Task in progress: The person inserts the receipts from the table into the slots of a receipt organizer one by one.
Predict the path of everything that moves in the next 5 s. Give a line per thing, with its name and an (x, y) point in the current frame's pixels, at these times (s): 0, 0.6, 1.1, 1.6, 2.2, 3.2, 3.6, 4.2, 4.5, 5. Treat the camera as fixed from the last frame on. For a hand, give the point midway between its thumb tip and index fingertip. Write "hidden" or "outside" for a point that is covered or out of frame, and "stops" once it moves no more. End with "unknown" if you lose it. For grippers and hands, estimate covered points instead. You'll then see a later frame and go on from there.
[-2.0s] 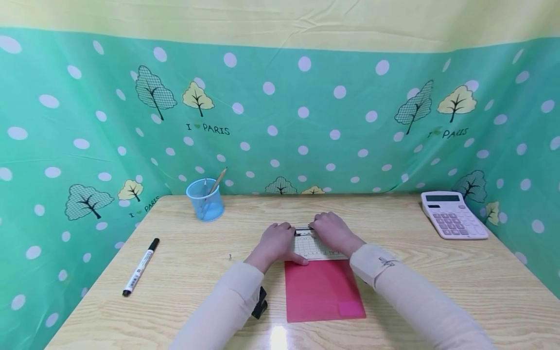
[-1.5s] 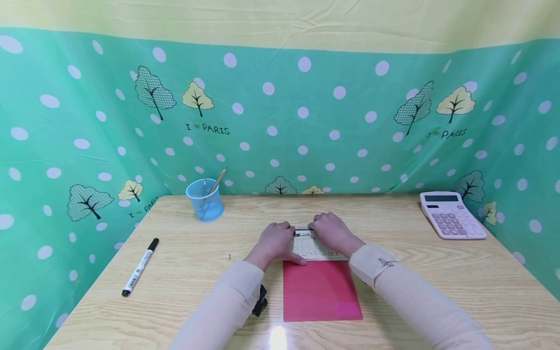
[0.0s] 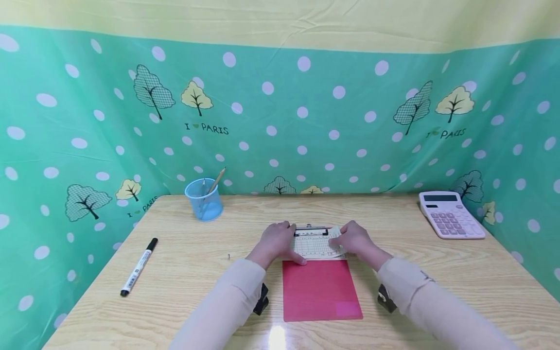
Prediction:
left hand: (297, 246) (296, 246) (297, 247) (299, 244) (299, 235) (296, 237) (301, 238) stops

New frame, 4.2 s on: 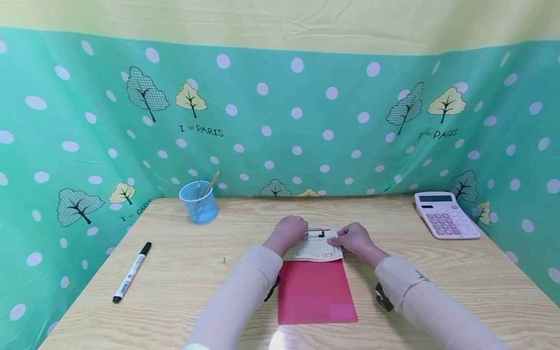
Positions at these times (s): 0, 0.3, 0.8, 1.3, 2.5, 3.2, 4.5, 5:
left hand: (300, 238) (300, 237) (299, 237) (298, 235) (300, 235) (299, 237) (299, 240) (290, 259)
right hand: (331, 243) (332, 242) (336, 235) (333, 239) (332, 239) (333, 240) (325, 251) (329, 267)

